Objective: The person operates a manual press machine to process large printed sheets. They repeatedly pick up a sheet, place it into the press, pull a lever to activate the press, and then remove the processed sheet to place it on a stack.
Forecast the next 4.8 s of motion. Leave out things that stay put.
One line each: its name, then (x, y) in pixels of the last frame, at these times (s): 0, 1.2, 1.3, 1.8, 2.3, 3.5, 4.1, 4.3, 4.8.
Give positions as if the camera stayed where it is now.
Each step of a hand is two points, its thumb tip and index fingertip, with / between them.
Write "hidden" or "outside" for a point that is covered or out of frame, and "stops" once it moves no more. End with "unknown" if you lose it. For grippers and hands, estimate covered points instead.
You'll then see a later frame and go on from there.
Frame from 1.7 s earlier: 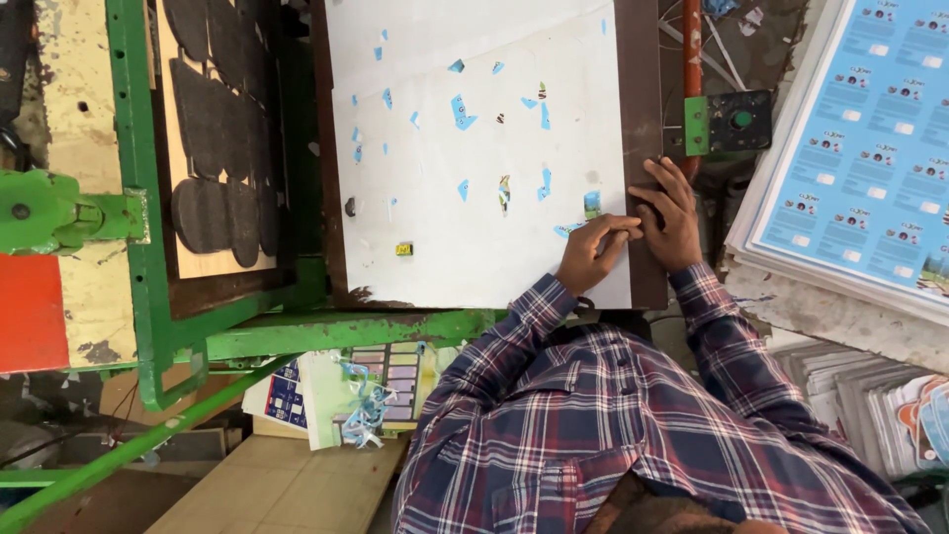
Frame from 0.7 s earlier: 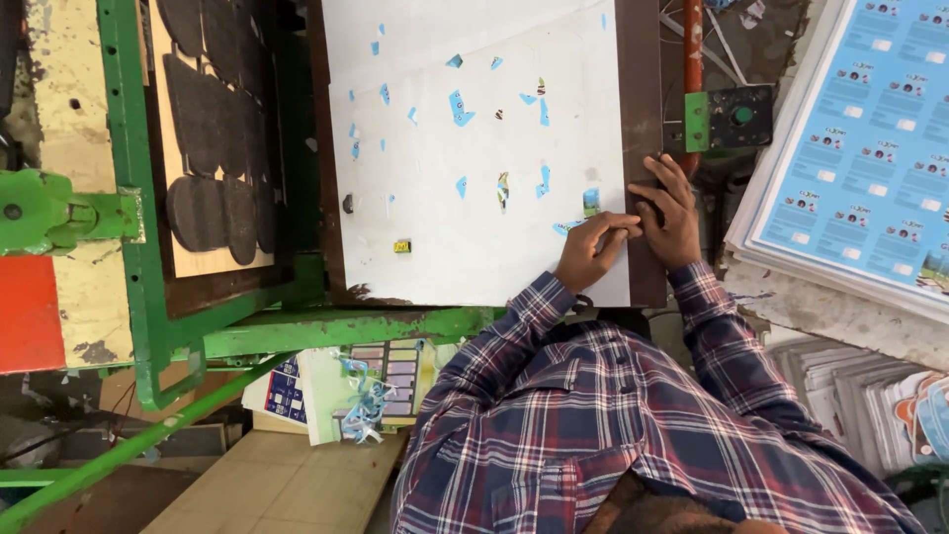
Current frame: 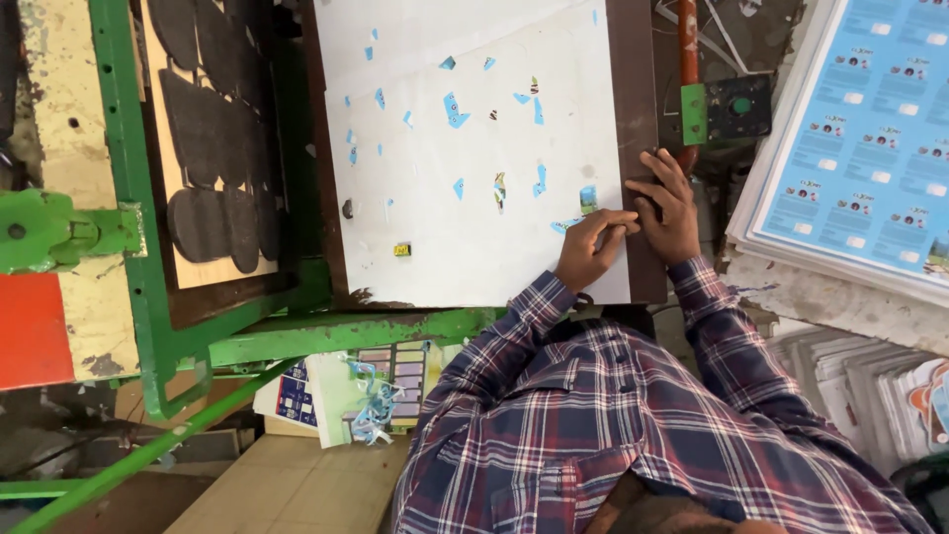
stack of blue printed sheets: (872, 133) (872, 133) (872, 133) (872, 133) outside outside outside (919, 205) (901, 233)
left hand: (621, 228)/(634, 214) (778, 192)/(777, 190) (773, 204)/(776, 198) (699, 238)/(702, 236) (731, 240)/(724, 238) (791, 156)/(777, 159) outside outside outside
right hand: (641, 201)/(630, 185) (828, 237)/(882, 215) (830, 247)/(879, 224) (837, 301)/(863, 282) (818, 323)/(839, 303) (930, 283)/(922, 281) outside outside outside

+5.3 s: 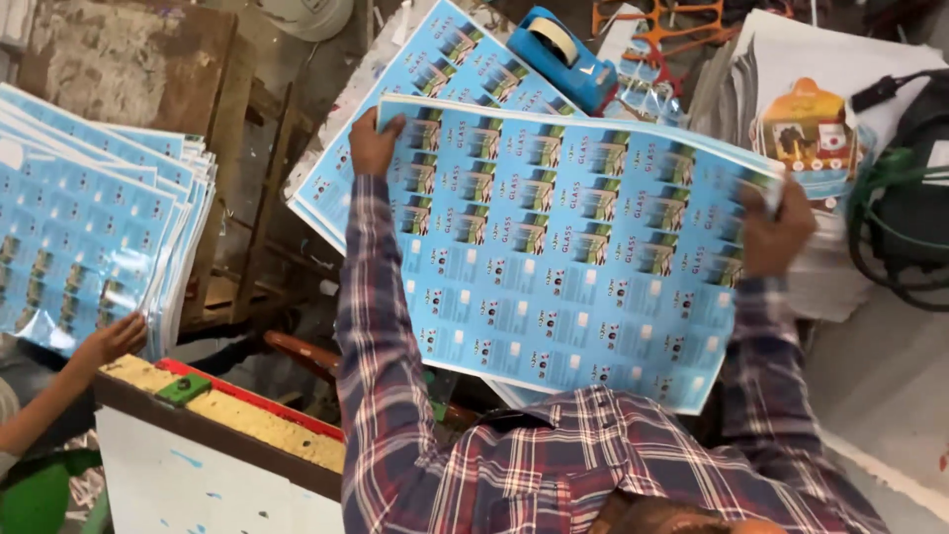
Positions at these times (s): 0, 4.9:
stack of blue printed sheets: (560, 249) (483, 91)
left hand: (404, 120)/(395, 115) (355, 5)/outside
right hand: (755, 190)/(776, 182) (603, 185)/(612, 167)

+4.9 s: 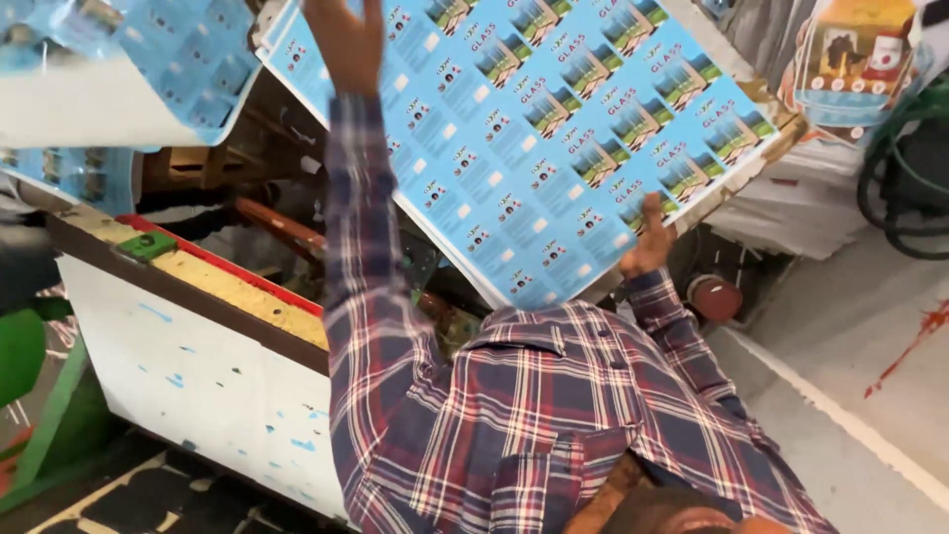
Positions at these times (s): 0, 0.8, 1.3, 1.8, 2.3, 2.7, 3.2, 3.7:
stack of blue printed sheets: (526, 119) (605, 92) (616, 115) (605, 92) (609, 89) (602, 87) (615, 117) (596, 121)
left hand: outside (488, 223)/(460, 204) (513, 209)/(487, 188) (556, 197)/(509, 175) (540, 202)/(504, 180) (525, 221)/(524, 211) (526, 217)/(527, 206) (534, 222)/(534, 225)
right hand: (638, 218)/(648, 193) (644, 235)/(679, 180) (699, 169)/(692, 158) (729, 130)/(719, 116) (730, 128)/(708, 123) (686, 138)/(667, 131) (740, 103)/(724, 95) (782, 72)/(788, 56)

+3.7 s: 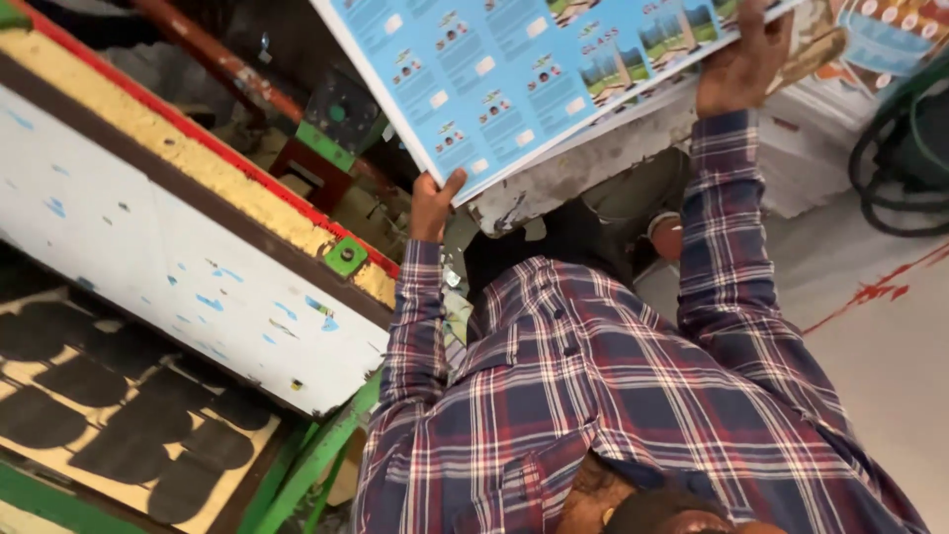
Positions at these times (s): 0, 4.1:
stack of blue printed sheets: (534, 52) outside
left hand: (462, 172)/(464, 172) (422, 137)/(417, 123)
right hand: (756, 8)/outside outside

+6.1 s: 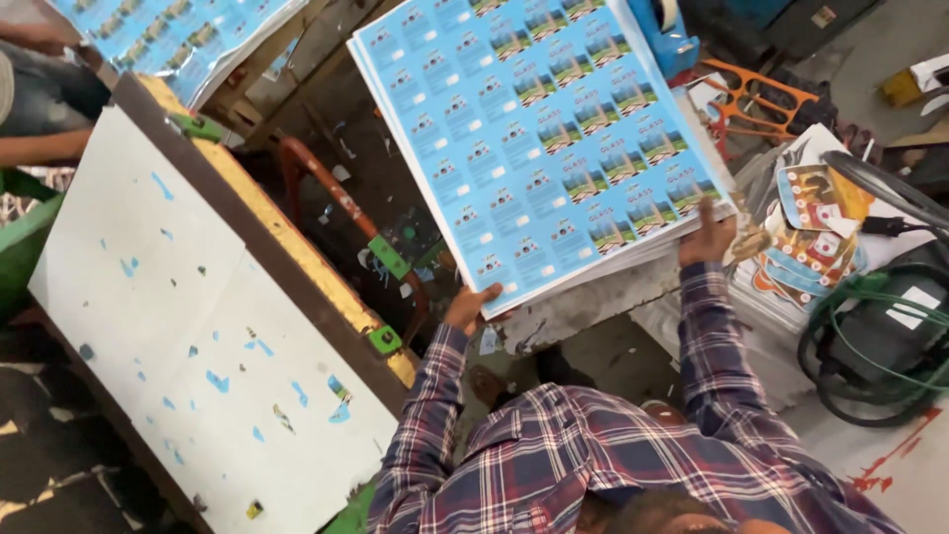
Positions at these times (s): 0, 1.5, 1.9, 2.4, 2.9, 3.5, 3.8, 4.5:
stack of blue printed sheets: (537, 133) (559, 133) stops
blue printed sheet: hidden (544, 155) (546, 154) (548, 136) (541, 107) (525, 117) (381, 218) (241, 307)
left hand: (500, 287)/(502, 278) (475, 283)/(466, 279) (491, 252)/(491, 248) (510, 254)/(514, 246) (524, 252)/(523, 243) (493, 208)/(487, 180) (260, 343)/(247, 309) (225, 452)/(210, 464)
right hand: (705, 197)/(714, 190) (486, 258)/(495, 248) (496, 241)/(504, 240) (570, 190)/(594, 160) (567, 192)/(600, 156) (609, 167)/(622, 146) (529, 214)/(536, 172) (299, 321)/(290, 317)

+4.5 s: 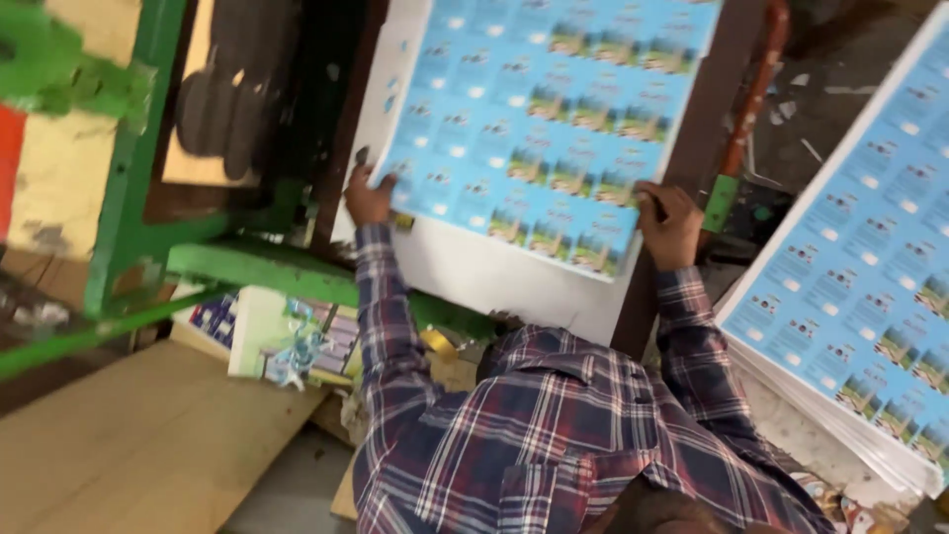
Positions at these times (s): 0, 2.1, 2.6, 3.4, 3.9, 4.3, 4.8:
blue printed sheet: (549, 104) (512, 36) hidden hidden hidden hidden hidden
blue printed sheet: (867, 274) (867, 274) (872, 234) (691, 209) (548, 121) (542, 124) hidden
left hand: (393, 176)/(372, 169) (543, 362)/(527, 339) (742, 282)/(743, 282) (548, 313)/(557, 279) (383, 168)/(366, 165) (380, 175)/(361, 165) (616, 285)/(623, 267)
right hand: (642, 195)/(641, 184) (768, 276)/(796, 265) (779, 277)/(799, 264) (768, 308)/(770, 281) (622, 122)/(629, 89) (742, 207)/(762, 187) (745, 314)/(775, 304)

